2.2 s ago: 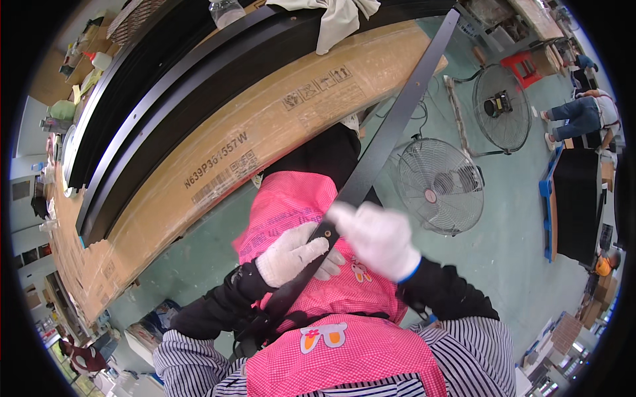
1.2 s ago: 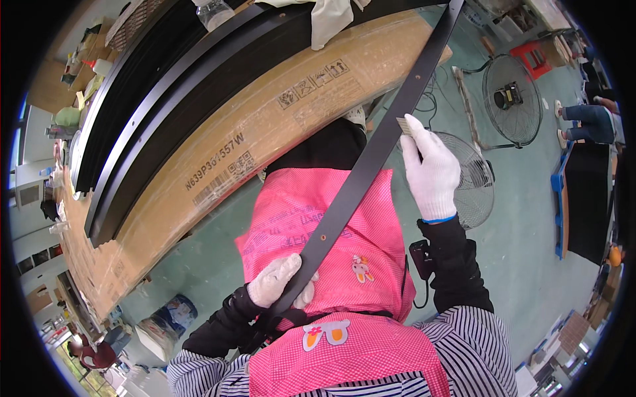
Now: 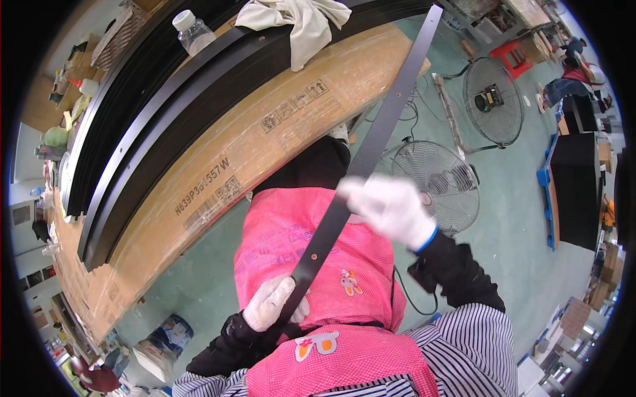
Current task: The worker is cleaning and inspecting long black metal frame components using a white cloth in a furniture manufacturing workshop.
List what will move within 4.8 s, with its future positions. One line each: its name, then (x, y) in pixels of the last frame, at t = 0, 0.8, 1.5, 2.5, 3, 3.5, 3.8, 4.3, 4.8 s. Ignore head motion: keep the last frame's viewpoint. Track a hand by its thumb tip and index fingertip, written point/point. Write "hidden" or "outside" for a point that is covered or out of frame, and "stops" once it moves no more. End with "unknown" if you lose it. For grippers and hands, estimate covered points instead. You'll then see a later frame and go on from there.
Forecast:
long black frame strip: (360, 171) (359, 166) (369, 152) (333, 205) (338, 190) (339, 194) (347, 186) (347, 183) (317, 194)
blade with black taped handle: hidden hidden hidden hidden (349, 163) (358, 160) (363, 159) (372, 141) (340, 157)
left hand: (288, 276)/(304, 303) (286, 279)/(301, 303) (302, 248)/(316, 274) (301, 245)/(320, 245) (260, 318)/(280, 318) (271, 313)/(285, 321) (273, 312)/(286, 319) (269, 303)/(292, 302) (226, 302)/(257, 297)
right hand: (354, 204)/(346, 190) (381, 116)/(377, 108) (337, 238)/(321, 227) (343, 183)/(338, 171) (358, 173)/(349, 162) (339, 213)/(332, 201) (372, 161)/(367, 148) (378, 147)/(374, 135) (350, 161)/(346, 147)

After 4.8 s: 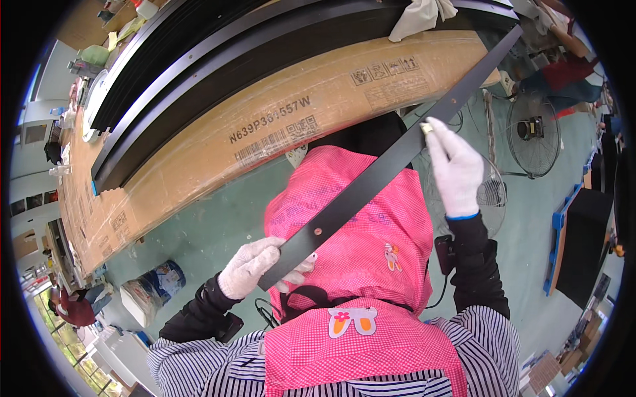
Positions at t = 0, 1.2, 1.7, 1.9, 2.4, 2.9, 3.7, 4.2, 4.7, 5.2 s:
long black frame strip: (399, 156) (406, 114) (370, 118) (369, 104) (373, 99) (397, 87) (387, 116) (384, 115) (381, 111) (395, 102)
clear plastic bottle with white cap: outside outside outside outside outside (492, 80) (451, 125) (448, 112) (442, 122) (398, 132)
blade with black taped handle: (425, 129) (447, 90) (389, 67) (361, 60) stops
left hand: (275, 245)/(300, 250) (292, 175)/(304, 180) (239, 167)/(245, 175) (232, 145)/(235, 147) (236, 159)/(230, 148) (258, 160)/(251, 138) (268, 206)/(256, 168) (270, 202)/(260, 167) (273, 193)/(260, 156) (287, 187)/(251, 129)
right hand: (429, 136)/(430, 123) (451, 92)/(455, 85) (370, 67)/(364, 52) outside outside (465, 92)/(483, 75) (452, 149)/(468, 123) (463, 135)/(469, 113) (454, 145)/(461, 122) (418, 150)/(423, 121)

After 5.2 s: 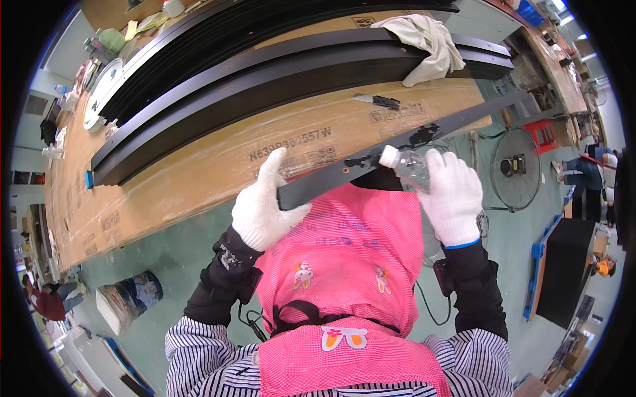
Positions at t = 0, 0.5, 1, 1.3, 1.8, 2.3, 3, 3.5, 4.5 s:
long black frame strip: (407, 141) (414, 140) (409, 135) (400, 131) (386, 139) (389, 133) (392, 136) (390, 135) (387, 133)
white cloth: (427, 43) (427, 43) (427, 43) (427, 43) (427, 43) (419, 38) (431, 119) (434, 115) (344, 152)
clear plastic bottle with white cap: (408, 167) (352, 197) (474, 131) (507, 72) (332, 10) stops
left hand: (302, 208)/(275, 149) (313, 203)/(281, 135) (281, 205)/(250, 140) (275, 189)/(258, 139) (287, 191)/(269, 154) (282, 184)/(263, 154) (261, 198)/(260, 169) (259, 197)/(261, 168) (271, 190)/(262, 166)
right hand: (421, 183)/(429, 159) (381, 198)/(382, 179) (474, 151)/(487, 136) (509, 56)/(522, 49) (320, 18)/(331, 4) (423, 35)/(425, 27) (430, 122)/(432, 108) (431, 115)/(436, 102) (309, 175)/(307, 164)

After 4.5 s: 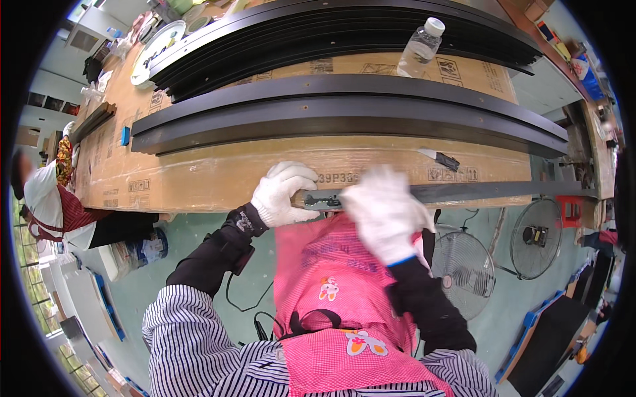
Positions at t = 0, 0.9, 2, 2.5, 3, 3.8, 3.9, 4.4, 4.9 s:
white cloth: (393, 198) (375, 209) (380, 192) (380, 202) (394, 202) (512, 190) (479, 194) (508, 182) (471, 206)
left hand: (313, 211)/(311, 187) (315, 207)/(306, 185) (307, 207)/(299, 187) (308, 205)/(300, 186) (301, 209)/(293, 189) (308, 208)/(298, 185) (308, 208)/(297, 185) (303, 210)/(294, 189) (311, 206)/(304, 185)
right hand: (353, 209)/(354, 197) (315, 194)/(324, 166) (361, 189)/(363, 175) (348, 196)/(355, 186) (407, 190)/(412, 190) (516, 182)/(524, 178) (478, 185)/(489, 177) (510, 174)/(518, 176) (475, 192)/(483, 188)

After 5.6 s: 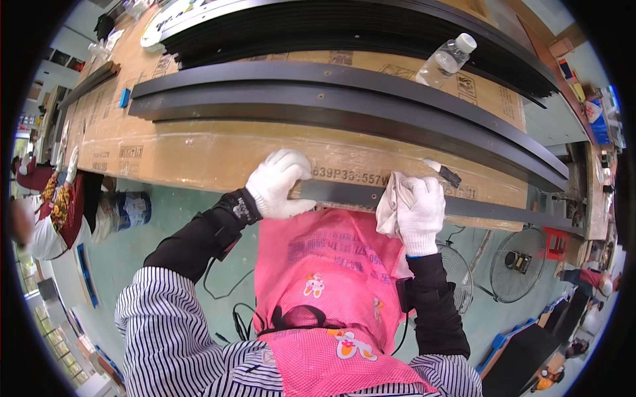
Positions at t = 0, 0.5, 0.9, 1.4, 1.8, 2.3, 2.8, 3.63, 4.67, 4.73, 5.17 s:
long black frame strip: (452, 205) (440, 204) (442, 205) (442, 204) (444, 205) (444, 204) (449, 208) (439, 204) (436, 203) (436, 202) (442, 204)
white cloth: (392, 201) (341, 204) (345, 200) (352, 202) (338, 196) (366, 195) (377, 200) (366, 202) (453, 208) (454, 204) (476, 211)
left hand: (307, 200)/(305, 177) (308, 201)/(304, 175) (309, 201)/(303, 176) (309, 202)/(304, 177) (307, 200)/(302, 178) (307, 201)/(300, 179) (310, 199)/(306, 177) (303, 183)/(306, 167) (292, 180)/(298, 169) (295, 184)/(303, 169) (295, 188)/(302, 173)
right hand: (390, 193)/(400, 186) (343, 202)/(341, 193) (352, 196)/(352, 187) (356, 191)/(363, 183) (340, 179)/(349, 171) (365, 183)/(373, 167) (377, 190)/(385, 180) (309, 175)/(314, 169) (454, 191)/(462, 188) (459, 191)/(468, 187) (480, 194)/(491, 189)

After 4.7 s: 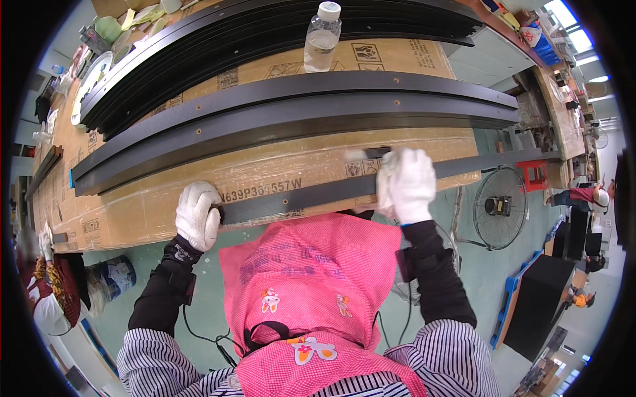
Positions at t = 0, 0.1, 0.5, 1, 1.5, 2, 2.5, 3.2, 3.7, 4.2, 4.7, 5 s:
long black frame strip: (366, 186) (365, 185) (376, 184) (371, 183) (387, 177) (376, 192) (433, 190) (447, 191) (435, 179) (451, 180) (442, 174) (448, 175)
white cloth: (388, 184) (389, 179) (420, 177) (416, 173) (383, 199) (439, 161) (301, 250) (269, 257) (344, 279) (316, 255) (327, 263) (308, 247)
left hand: (217, 212)/(217, 200) (220, 214)/(221, 198) (222, 218)/(223, 202) (223, 217)/(224, 202) (226, 215)/(224, 200) (245, 247)/(237, 226) (270, 291)/(268, 253) (284, 306)/(281, 274) (274, 285)/(268, 246) (271, 286)/(268, 257) (256, 273)/(250, 251) (271, 279)/(260, 259)
right hand: (383, 166)/(390, 160) (391, 164)/(398, 157) (418, 158)/(428, 149) (429, 155)/(436, 152) (338, 167)/(343, 153) (488, 149)/(485, 143) (298, 261)/(291, 255) (266, 305)/(255, 275) (318, 304)/(298, 296) (288, 285)/(278, 276) (262, 291)/(253, 272) (291, 284)/(286, 263)

